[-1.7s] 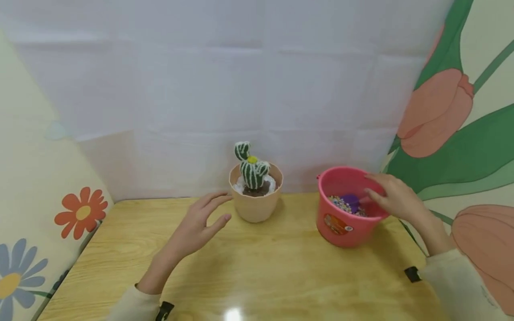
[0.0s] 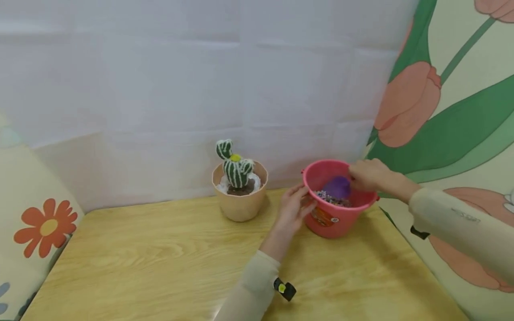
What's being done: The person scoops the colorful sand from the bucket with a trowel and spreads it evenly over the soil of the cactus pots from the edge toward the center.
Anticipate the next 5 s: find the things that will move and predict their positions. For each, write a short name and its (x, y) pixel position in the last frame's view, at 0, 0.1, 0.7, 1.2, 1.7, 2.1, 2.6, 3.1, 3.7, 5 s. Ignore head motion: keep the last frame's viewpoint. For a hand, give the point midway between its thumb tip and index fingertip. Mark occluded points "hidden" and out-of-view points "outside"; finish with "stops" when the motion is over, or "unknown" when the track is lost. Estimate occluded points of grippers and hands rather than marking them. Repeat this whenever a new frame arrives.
purple trowel with pink handle: (346, 184) (347, 182) (339, 192) (343, 191) (349, 193) (334, 193) (348, 180) (342, 183) (334, 189) (343, 191)
right hand: (339, 182) (339, 181) (330, 192) (334, 188) (338, 191) (325, 190) (338, 178) (331, 181) (324, 188) (337, 192)

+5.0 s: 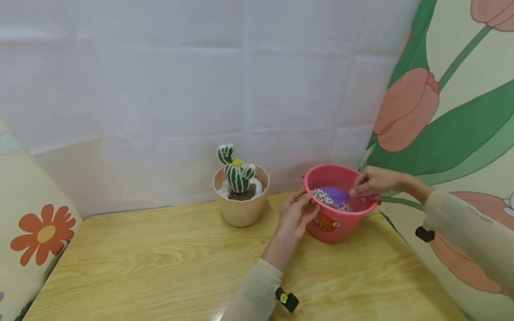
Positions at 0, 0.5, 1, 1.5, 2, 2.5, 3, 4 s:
purple trowel with pink handle: (344, 195) (346, 189) (344, 184) (334, 176) (315, 169) (296, 166) (285, 165) (274, 168)
left hand: (293, 189) (286, 194) (243, 201) (197, 210) (177, 213) (183, 203) (195, 189) (202, 188)
right hand: (337, 195) (336, 189) (337, 187) (328, 182) (312, 175) (289, 170) (278, 170) (266, 173)

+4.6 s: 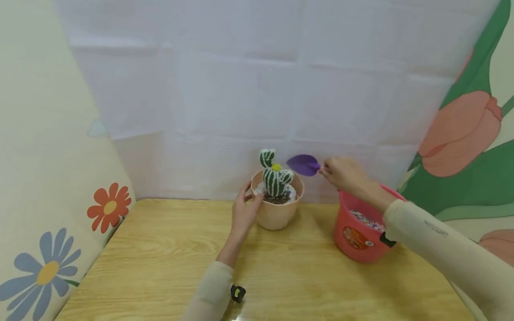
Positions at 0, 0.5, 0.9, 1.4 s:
purple trowel with pink handle: hidden (340, 172) (370, 181) (398, 196)

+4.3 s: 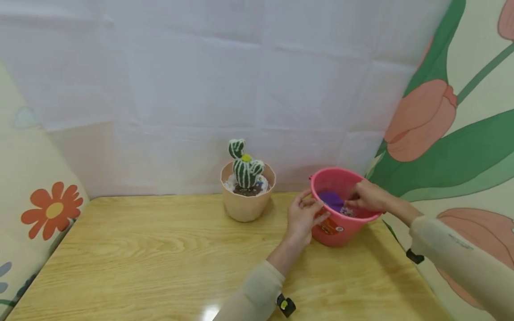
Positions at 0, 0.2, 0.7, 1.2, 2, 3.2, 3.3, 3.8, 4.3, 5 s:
purple trowel with pink handle: (339, 202) (342, 206) (351, 211) (353, 207) (358, 200) (342, 195) (338, 194) (319, 185) (299, 177) (288, 172)
left hand: (300, 195) (300, 195) (301, 195) (300, 194) (299, 196) (226, 182) (218, 181) (205, 178) stops
right hand: (328, 204) (330, 207) (341, 210) (348, 208) (352, 204) (334, 203) (331, 202) (313, 194) (290, 185) (278, 180)

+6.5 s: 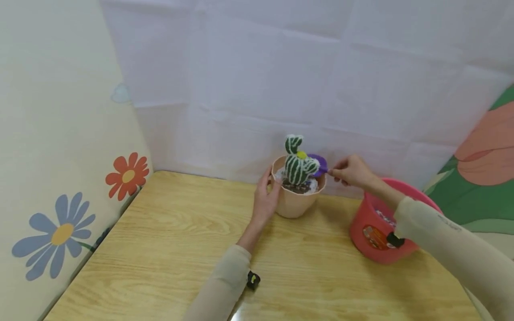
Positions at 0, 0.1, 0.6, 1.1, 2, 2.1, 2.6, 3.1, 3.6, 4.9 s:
purple trowel with pink handle: (324, 169) (326, 169) (336, 173) (339, 174) (386, 186) (394, 188) (421, 197) (425, 198) (421, 203) (395, 214)
left hand: (259, 172) (258, 172) (258, 171) (258, 170) (256, 167) (254, 163) (290, 167) (333, 193) (342, 196) (351, 194)
right hand: (313, 173) (315, 173) (324, 178) (327, 179) (373, 192) (379, 195) (408, 203) (412, 201) (404, 204) (386, 213)

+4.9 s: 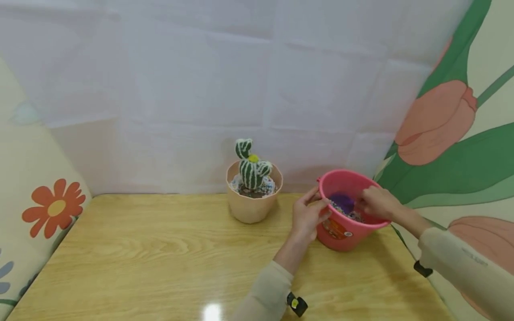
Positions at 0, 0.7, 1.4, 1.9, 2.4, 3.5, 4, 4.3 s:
purple trowel with pink handle: (350, 204) (350, 211) (364, 214) (364, 205) (368, 204) (362, 200) (344, 198) (329, 196)
left hand: (307, 191) (307, 192) (306, 192) (306, 192) (308, 197) (216, 177) (210, 177) (211, 178)
right hand: (342, 205) (338, 212) (356, 212) (358, 205) (360, 205) (352, 201) (335, 200) (320, 200)

